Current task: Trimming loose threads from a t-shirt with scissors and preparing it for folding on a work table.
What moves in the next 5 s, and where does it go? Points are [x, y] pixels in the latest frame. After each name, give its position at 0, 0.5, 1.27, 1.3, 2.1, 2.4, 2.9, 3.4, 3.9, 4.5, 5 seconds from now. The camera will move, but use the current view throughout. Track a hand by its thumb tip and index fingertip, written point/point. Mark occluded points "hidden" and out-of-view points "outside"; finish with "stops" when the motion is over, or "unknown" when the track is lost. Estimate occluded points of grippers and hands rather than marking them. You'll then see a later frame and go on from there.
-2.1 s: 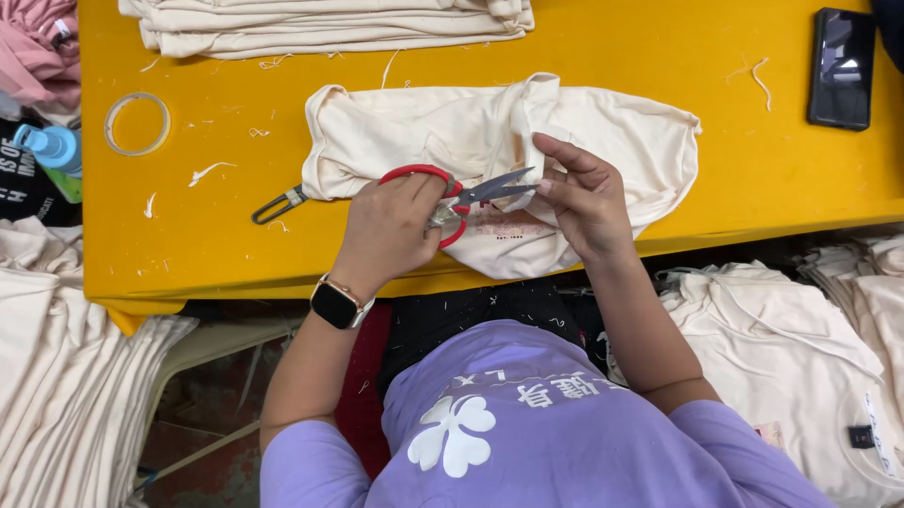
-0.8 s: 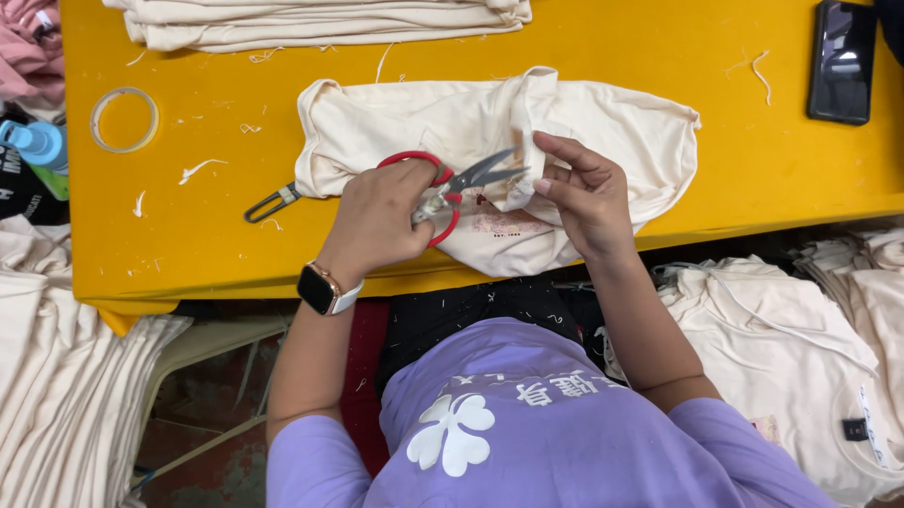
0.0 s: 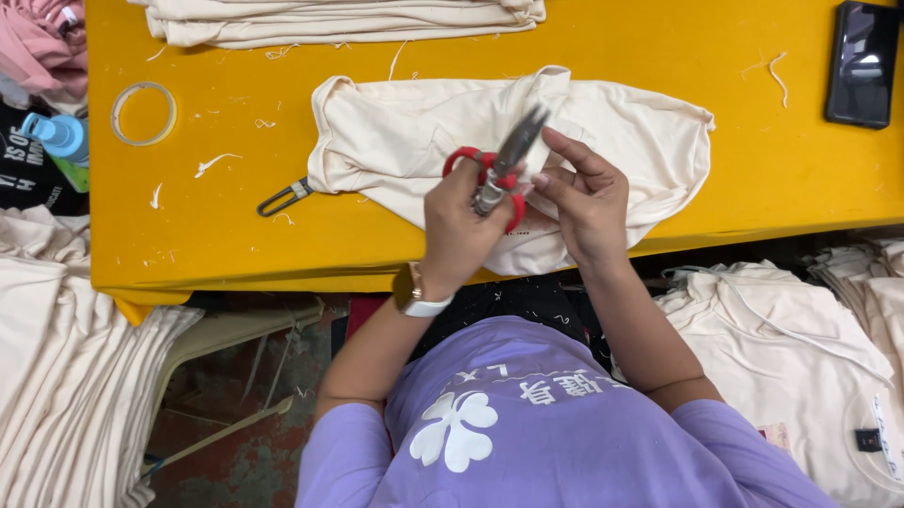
red-handled scissors: [500, 171] [462, 179] [517, 178] [515, 174] [569, 171] [557, 160] [503, 203] [504, 201] [508, 201] [430, 190] [490, 203]
left hand: [515, 192]/[507, 174] [489, 185]/[471, 169] [529, 181]/[522, 162] [525, 179]/[525, 162] [540, 180]/[549, 166] [559, 179]/[554, 157] [472, 229]/[472, 209] [474, 227]/[476, 206] [484, 229]/[484, 204] [423, 225]/[418, 194] [467, 233]/[469, 206]
right hand: [536, 187]/[548, 146] [555, 174]/[567, 130] [555, 177]/[558, 137] [556, 178]/[558, 138] [574, 168]/[571, 132] [575, 170]/[574, 128] [582, 164]/[591, 120] [580, 163]/[589, 119] [580, 165]/[595, 121] [567, 155]/[599, 103] [570, 155]/[593, 109]

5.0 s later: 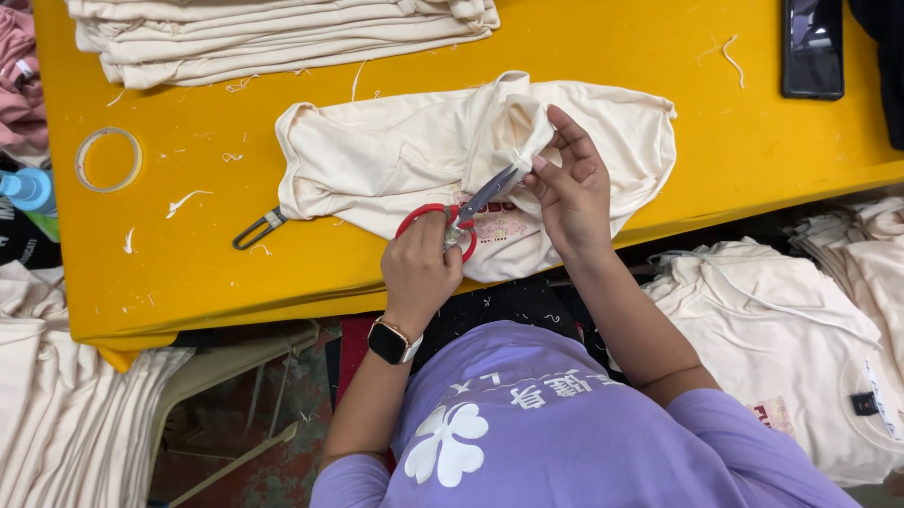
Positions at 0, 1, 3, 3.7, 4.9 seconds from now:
red-handled scissors: [462, 214] [473, 212] [155, 201] stops
cream FUBU t-shirt: [476, 162] [474, 163] [502, 94] [497, 105] [510, 116]
left hand: [445, 245]/[445, 218] [456, 243]/[458, 213] [257, 60]/[193, 13] [371, 224]/[358, 219] [373, 195]/[352, 177]
right hand: [535, 159]/[553, 112] [537, 162]/[556, 142] unknown

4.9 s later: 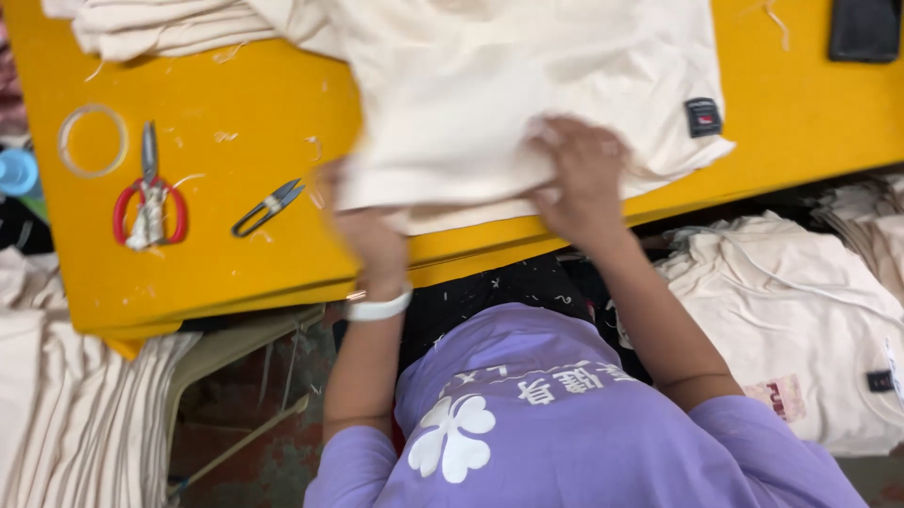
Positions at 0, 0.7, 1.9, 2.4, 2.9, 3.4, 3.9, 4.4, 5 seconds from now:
red-handled scissors: [150, 192] [150, 192] [150, 192] [150, 192] [150, 192] [150, 192] [150, 192] [160, 186] [175, 179]
cream FUBU t-shirt: [523, 92] [469, 106] [482, 40] [487, 63] [506, 78] [498, 96] [496, 86] [503, 59] [514, 21]
left hand: [375, 182]/[352, 161] [234, 234]/[228, 231] [210, 194]/[200, 147] [264, 213]/[269, 152] [347, 203]/[297, 162] [259, 197]/[214, 167] [244, 176]/[201, 147] [146, 107]/[137, 112] [220, 206]/[197, 197]
right hand: [527, 180]/[539, 146] [702, 178]/[700, 155] [859, 79]/[830, 30] unknown

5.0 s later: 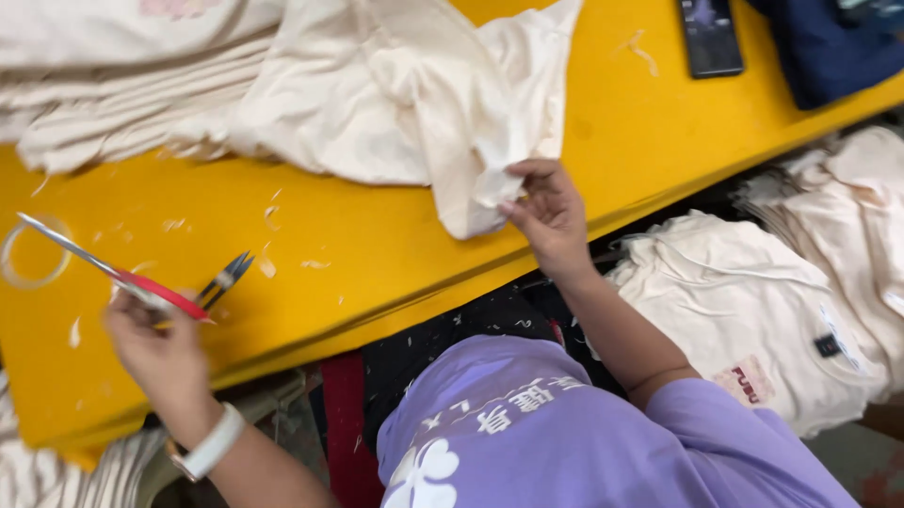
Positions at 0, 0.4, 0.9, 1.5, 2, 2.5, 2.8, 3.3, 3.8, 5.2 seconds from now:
red-handled scissors: [127, 281] [368, 228] [430, 227] [403, 201] [397, 247] [391, 245] [429, 255] [448, 248] stops
cream FUBU t-shirt: [417, 99] [410, 84] [411, 118] [407, 121] stops
left hand: [175, 299]/[151, 295] [416, 232]/[390, 222] [464, 229]/[442, 218] [446, 221]/[421, 199] [372, 280]/[381, 242] [402, 278]/[389, 254] [438, 292]/[422, 263] [448, 291]/[440, 257] stops
right hand: [499, 206]/[514, 171] [481, 222]/[488, 176] [477, 231]/[482, 176] [472, 231]/[473, 180] [467, 230]/[465, 175] [466, 220]/[463, 162] [478, 208]/[479, 149] [481, 211]/[487, 152] [476, 213]/[484, 154] [469, 217]/[479, 162]

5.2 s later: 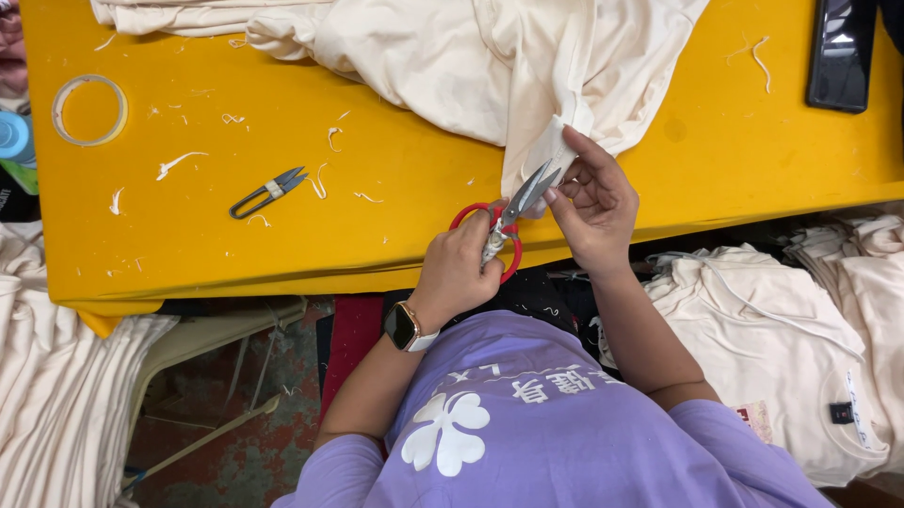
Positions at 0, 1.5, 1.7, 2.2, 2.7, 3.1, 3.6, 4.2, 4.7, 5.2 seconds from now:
right hand: [541, 190]/[571, 135] [543, 194]/[565, 144] [547, 188]/[561, 151] [541, 194]/[565, 142] [550, 192]/[565, 153] [544, 194]/[567, 144] stops

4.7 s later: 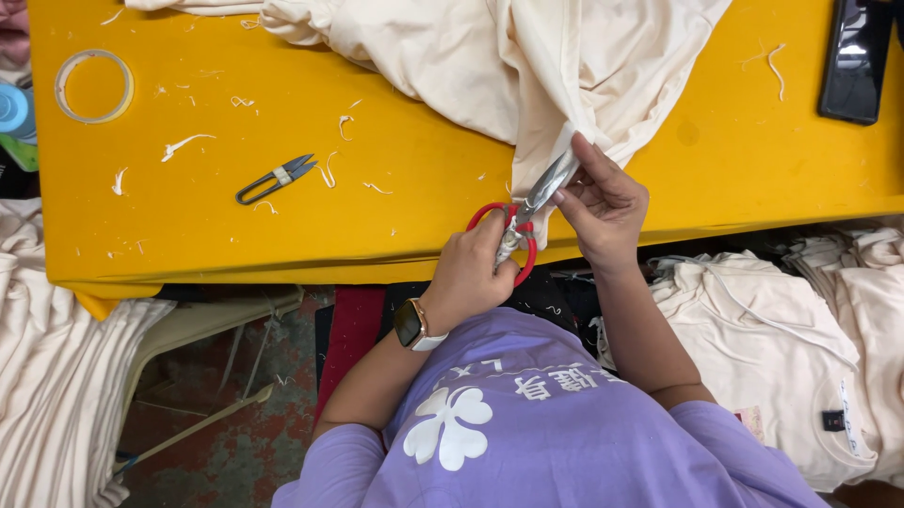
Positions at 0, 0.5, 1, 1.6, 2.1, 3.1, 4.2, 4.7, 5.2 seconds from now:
red-handled scissors: [520, 217] [521, 216] [523, 216] [488, 200] [450, 209] [489, 226] [498, 219] stops
left hand: [503, 260]/[509, 230] [507, 262]/[510, 225] [506, 260]/[510, 225] [506, 239]/[498, 206] [484, 233]/[471, 218] [476, 268]/[476, 233] [485, 262]/[487, 227] stops
right hand: [551, 194]/[580, 143] [553, 191]/[581, 140] [553, 191]/[582, 140] [538, 197]/[568, 138] [520, 188]/[525, 137] [518, 198]/[545, 142] [527, 196]/[551, 143] [528, 194]/[555, 139] [533, 187]/[559, 139]

